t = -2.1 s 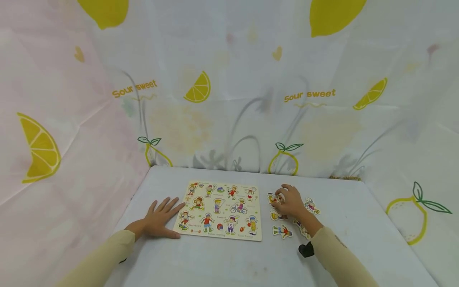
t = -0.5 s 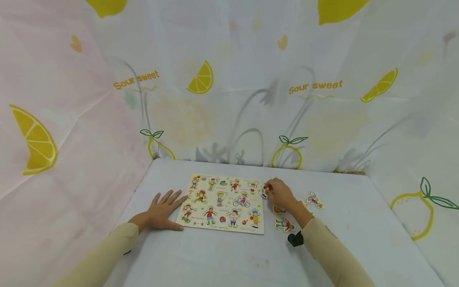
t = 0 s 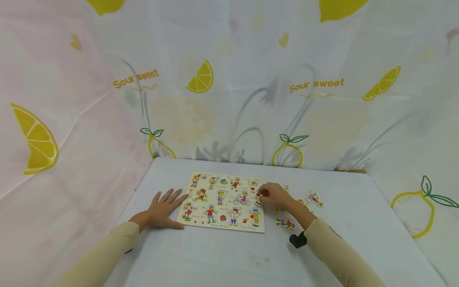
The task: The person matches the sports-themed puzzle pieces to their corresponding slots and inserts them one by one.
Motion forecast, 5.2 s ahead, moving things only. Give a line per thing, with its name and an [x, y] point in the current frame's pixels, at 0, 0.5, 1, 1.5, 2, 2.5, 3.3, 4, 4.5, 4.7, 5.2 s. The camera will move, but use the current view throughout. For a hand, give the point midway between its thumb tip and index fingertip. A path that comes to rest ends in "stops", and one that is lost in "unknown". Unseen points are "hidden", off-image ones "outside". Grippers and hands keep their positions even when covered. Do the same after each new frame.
basketball player puzzle piece: [260, 199] [255, 218] stops
right hand: [256, 199] [250, 214] [251, 219] [251, 219] [252, 217] [271, 199] [310, 196] [310, 200] [300, 194] [292, 193] [282, 192]

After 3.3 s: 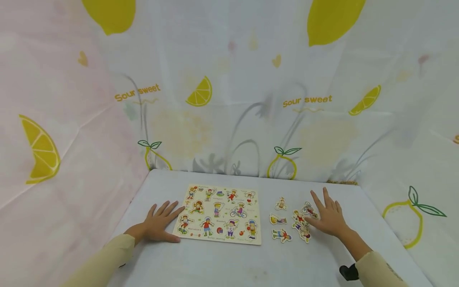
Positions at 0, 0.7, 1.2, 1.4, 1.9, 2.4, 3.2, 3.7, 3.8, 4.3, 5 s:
small table tennis player puzzle piece: [281, 204] [281, 204] [281, 204] [281, 204] [281, 204] [281, 204] [272, 199] [251, 197] stops
right hand: [305, 205] [305, 210] [295, 204] [287, 203] [278, 202] [278, 203] [269, 201] [250, 200] stops

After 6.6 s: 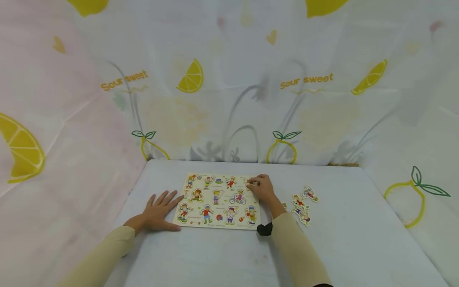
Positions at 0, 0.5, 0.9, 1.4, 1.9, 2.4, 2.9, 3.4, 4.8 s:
roller skater puzzle piece: [278, 222] [278, 222] [278, 222] [278, 222] [278, 222] [278, 222] [278, 222] [280, 222] [268, 198]
right hand: [244, 184] [244, 185] [244, 182] [248, 180] [247, 182] [265, 187] [271, 204] [274, 221] [263, 198]

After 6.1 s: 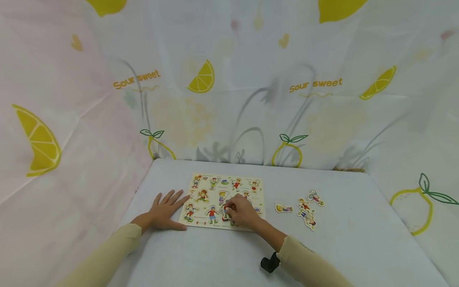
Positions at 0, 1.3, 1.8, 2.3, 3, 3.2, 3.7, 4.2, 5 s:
roller skater puzzle piece: [227, 211] [213, 217] stops
right hand: [221, 211] [205, 218] [203, 221] [205, 213] [234, 206] unknown

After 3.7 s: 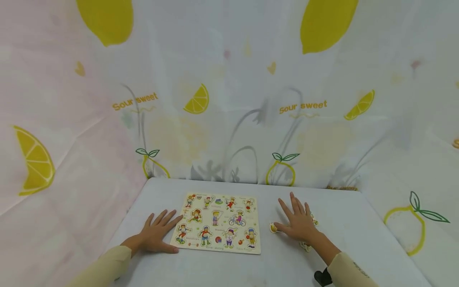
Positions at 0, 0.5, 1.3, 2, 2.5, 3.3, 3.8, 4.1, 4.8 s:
cyclist puzzle piece: hidden hidden [310, 217] [314, 217] [300, 203] [264, 207] [250, 212] [247, 214] [239, 217]
right hand: [273, 212] [290, 215] [308, 220] [311, 215] [296, 204] [260, 207] [246, 212] [245, 214] [237, 216]

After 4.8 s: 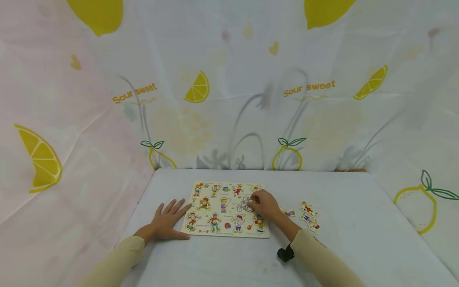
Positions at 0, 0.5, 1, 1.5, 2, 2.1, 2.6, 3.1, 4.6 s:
right hand: [245, 204] [242, 204] [240, 205] [240, 206] [238, 204] [238, 203] [240, 200] [262, 196] [306, 222]

